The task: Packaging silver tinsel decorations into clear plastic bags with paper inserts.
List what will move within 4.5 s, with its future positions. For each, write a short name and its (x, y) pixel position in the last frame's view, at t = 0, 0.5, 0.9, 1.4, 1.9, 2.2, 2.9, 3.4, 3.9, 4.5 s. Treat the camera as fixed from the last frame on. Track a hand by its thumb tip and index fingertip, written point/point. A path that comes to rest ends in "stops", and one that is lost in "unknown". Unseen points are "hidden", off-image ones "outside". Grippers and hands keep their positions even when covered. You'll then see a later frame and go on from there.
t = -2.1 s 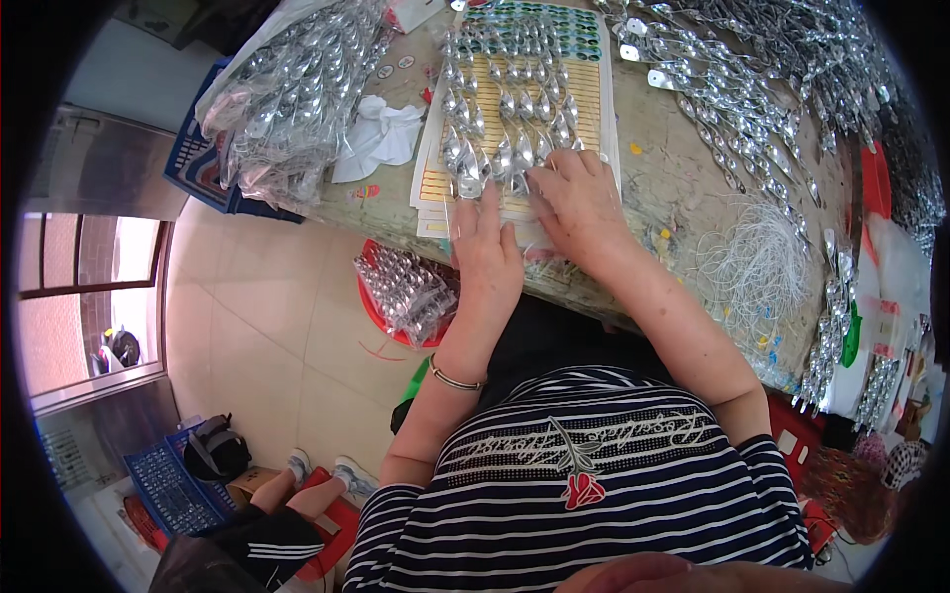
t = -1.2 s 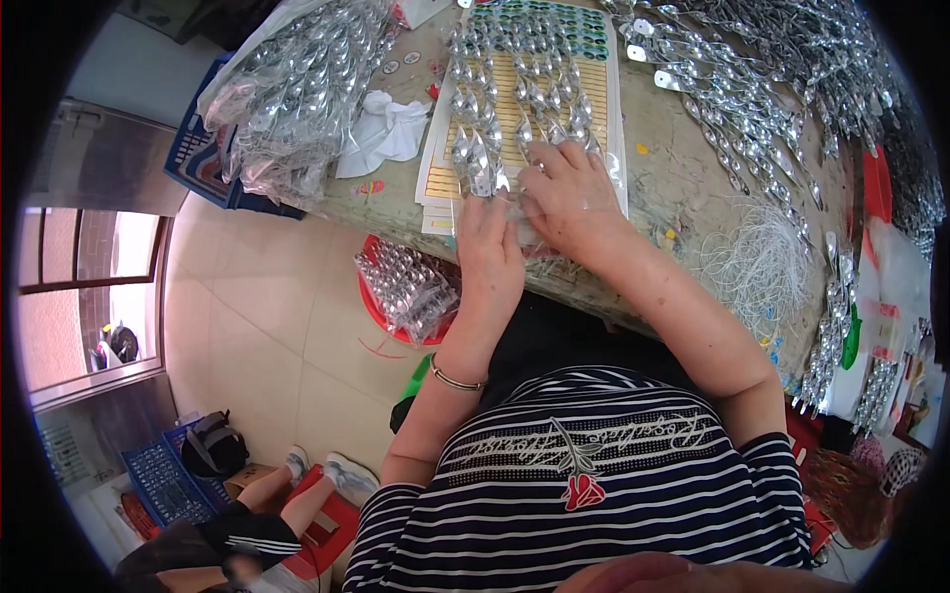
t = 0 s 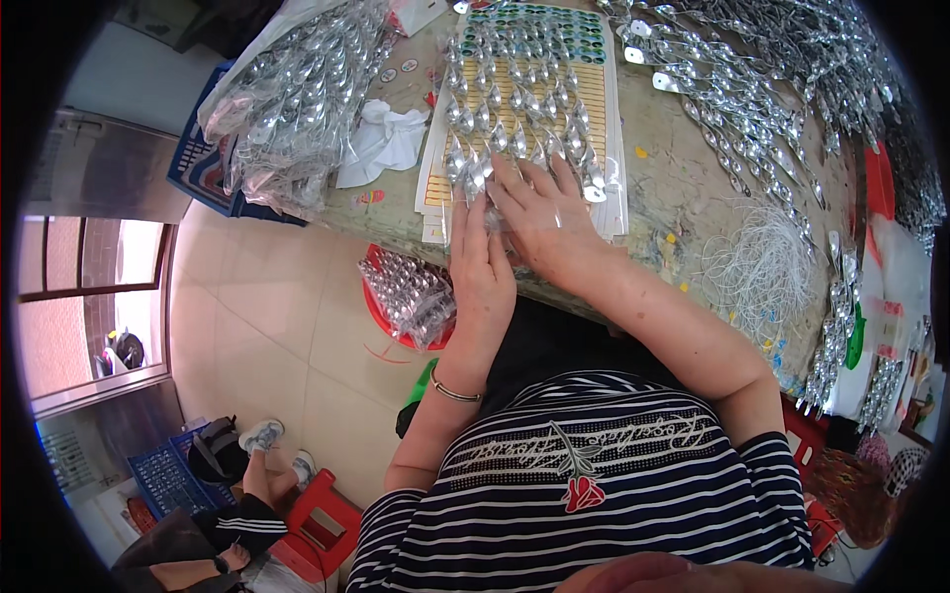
left hand: (490, 234)/(484, 194) (499, 250)/(500, 209) (521, 269)/(525, 235) (541, 236)/(545, 190) (545, 231)/(545, 186) (551, 231)/(549, 186) (559, 230)/(555, 188) (560, 226)/(557, 185) (558, 225)/(544, 186) (561, 228)/(561, 192)
right hand: (514, 235)/(499, 186) (552, 222)/(541, 170) (571, 201)/(561, 163) (563, 190)/(562, 159) (560, 177)/(567, 166) (567, 168)/(574, 154) (567, 172)/(568, 152) (573, 191)/(569, 154) (567, 189)/(562, 154) (597, 222)/(592, 184)

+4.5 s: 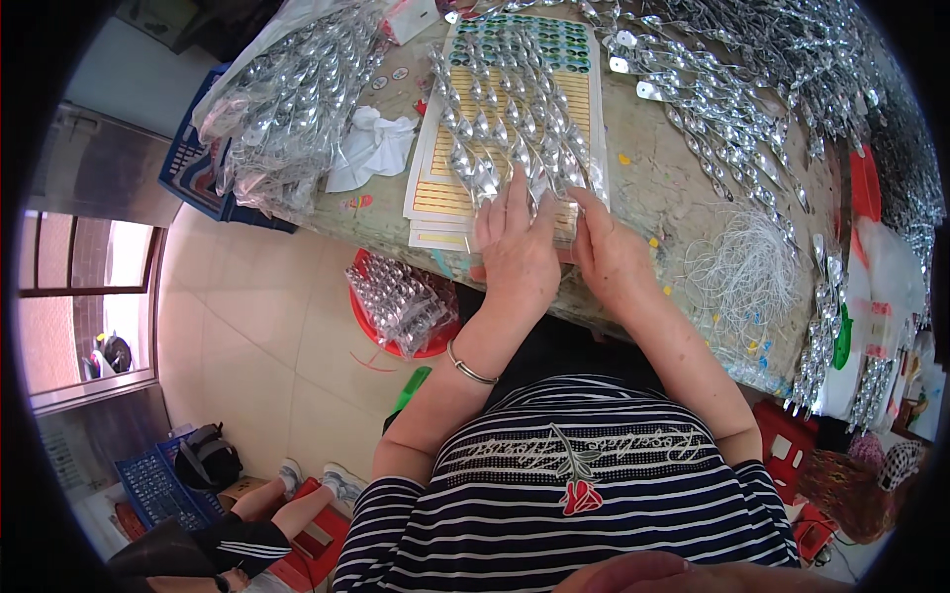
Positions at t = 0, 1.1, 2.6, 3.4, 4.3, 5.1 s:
left hand: (545, 234)/(545, 199) (478, 253)/(477, 239) (476, 270)/(468, 251) (478, 269)/(469, 246) (481, 265)/(469, 238) (490, 275)/(479, 248)
right hand: (580, 227)/(575, 191) (517, 254)/(503, 225) (508, 252)/(497, 236) (537, 184)/(542, 153) (570, 294)/(551, 264) (491, 229)/(486, 194)

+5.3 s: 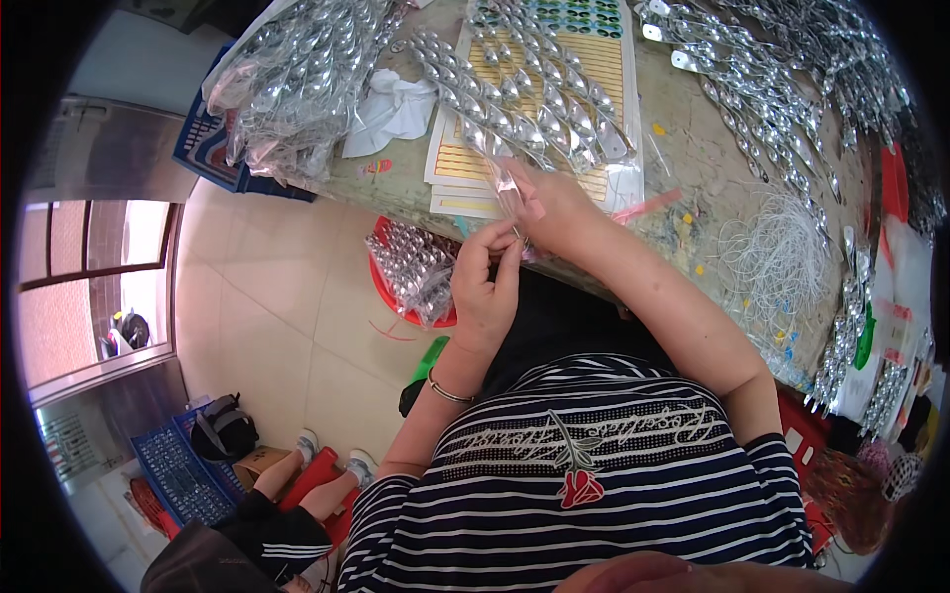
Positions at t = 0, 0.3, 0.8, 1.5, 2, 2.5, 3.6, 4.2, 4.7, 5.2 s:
clear plastic bag of silver spirals: (534, 104) (536, 102) (534, 115) (568, 110) stops
left hand: (513, 247)/(503, 219) (509, 249)/(497, 220) (502, 243)/(442, 204) (480, 180)/(441, 149) (462, 290)/(439, 264) (506, 299)/(500, 281) (516, 284)/(511, 279) stops
right hand: (504, 194)/(500, 156) (516, 204)/(515, 165) (657, 186)/(658, 167) (617, 184)/(627, 182) (824, 323)/(840, 316) (796, 342)/(821, 329) (798, 381)/(813, 369) (794, 365)/(823, 363) (797, 354)/(829, 356) (796, 341)/(831, 340)

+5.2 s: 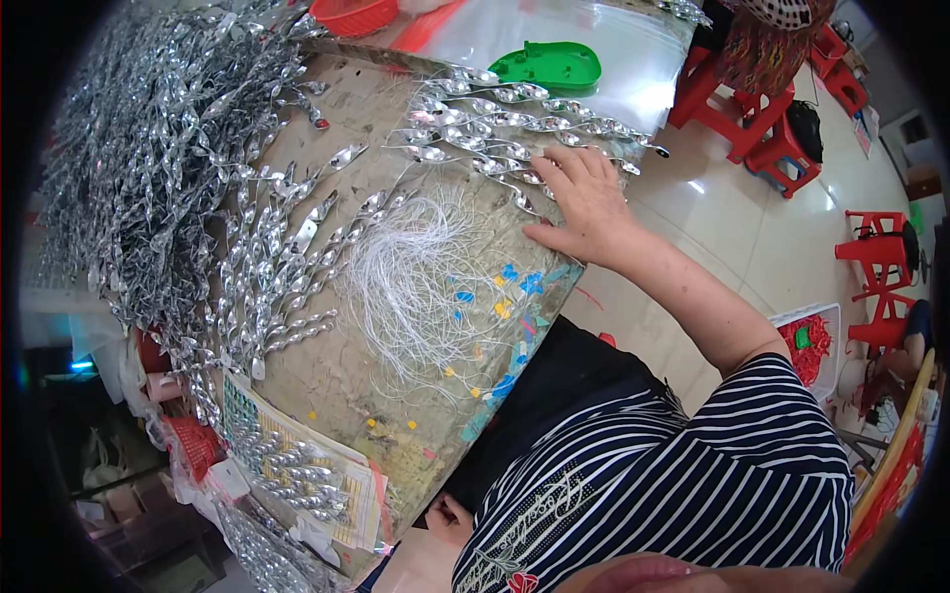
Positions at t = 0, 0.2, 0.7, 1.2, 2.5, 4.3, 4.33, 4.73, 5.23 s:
bunch of silver spirals: (517, 133) (516, 131) (507, 141) (502, 146) (518, 156) (481, 221) stops
single silver spiral strip: hidden hidden hidden hidden hidden (327, 161) (321, 167) (347, 360) (444, 467)
left hand: (447, 496)/(443, 496) (445, 496)/(442, 496) (446, 495)/(442, 495) (448, 494)/(444, 498) (443, 479)/(447, 490) (452, 484)/(451, 485) (452, 484)/(451, 485) (439, 511)/(440, 503) (463, 492)/(436, 459)
right hand: (535, 227)/(539, 158) (536, 227)/(535, 163) (575, 135)/(579, 96) (569, 139)/(563, 116) (574, 245)/(574, 200) (345, 114)/(341, 106) (337, 114)/(333, 105) (317, 187)/(299, 172) (439, 464)/(424, 454)

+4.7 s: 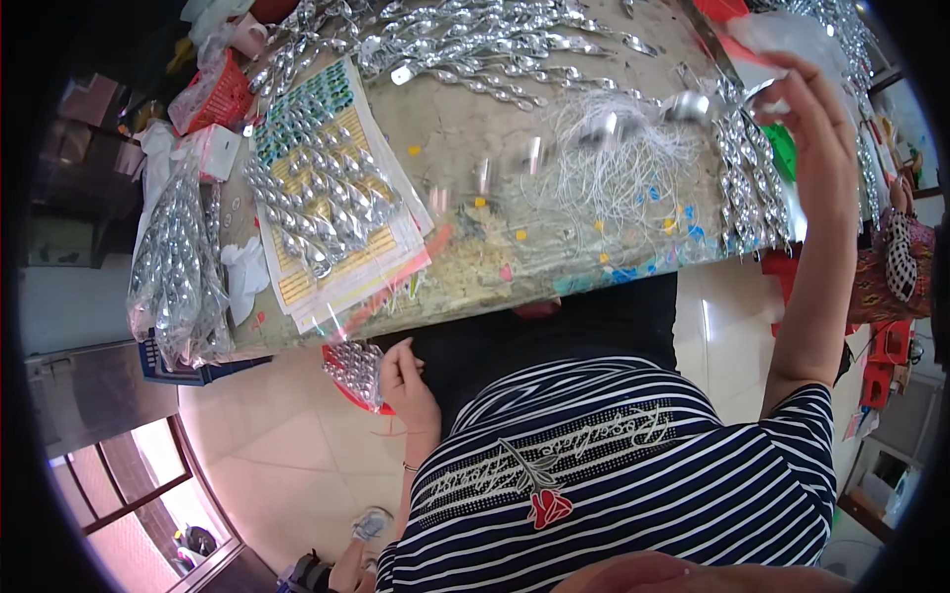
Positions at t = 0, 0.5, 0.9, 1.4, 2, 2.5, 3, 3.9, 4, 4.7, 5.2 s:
single silver spiral strip: (594, 130) (529, 295) (527, 301) (513, 309) (508, 305) (507, 309) (511, 306) (469, 258) (468, 261) (459, 243) (475, 245)
thin white string: hidden hidden hidden hidden hidden hidden (579, 42) (498, 267) (496, 270) (501, 245) (500, 240)
left hand: (405, 351)/(411, 343) (506, 337)/(506, 287) (522, 327)/(526, 296) (506, 333)/(519, 330) (503, 328)/(515, 327) (503, 331)/(514, 331) (505, 329)/(516, 331) (494, 287)/(491, 263) (494, 287)/(494, 268) (469, 273)/(465, 241) (479, 278)/(472, 235)
right hand: (791, 77)/(762, 51) (554, 282)/(537, 264) (564, 174)/(556, 168) (520, 123)/(523, 117) (616, 22)/(606, 35) (524, 131)/(525, 121) outside (504, 266)/(492, 250) (499, 269)/(487, 254) (520, 264)/(515, 265) (515, 252)/(520, 250)

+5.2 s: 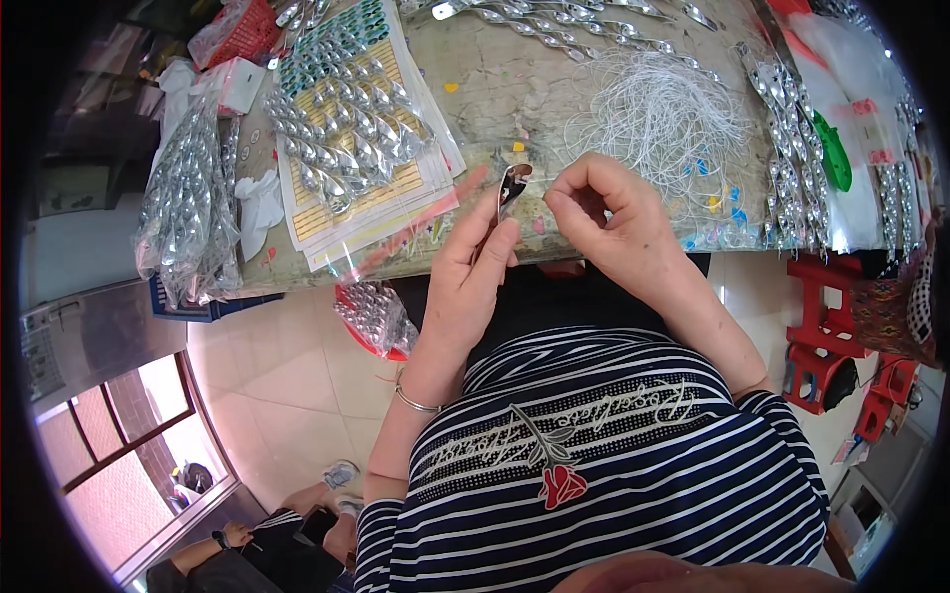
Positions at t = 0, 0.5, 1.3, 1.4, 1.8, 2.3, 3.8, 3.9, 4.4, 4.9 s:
single silver spiral strip: (511, 190) (512, 192) (418, 345) (408, 361) (418, 333) (403, 316) (418, 312) (418, 312) (421, 315) (424, 318)
thin white string: (539, 187) (540, 187) (544, 203) (548, 210) (559, 231) (531, 242) (557, 217) (557, 218) (564, 223) (546, 245)
left hand: (511, 225)/(508, 179) (516, 231)/(506, 189) (535, 258)/(536, 207) (538, 262)/(544, 214) (540, 279)/(551, 236) (509, 260)/(515, 245) (537, 250)/(548, 241) (539, 253)/(551, 246) (540, 256)/(552, 251) (544, 257)/(554, 253)
right hand: (554, 202)/(560, 201) (552, 204)/(561, 204) (553, 208)/(555, 203) (556, 211)/(558, 210) (555, 209)/(555, 215) (551, 239)/(552, 238) (578, 184)/(564, 194) (577, 188)/(562, 194) (587, 194)/(572, 197) (561, 246)/(545, 233)

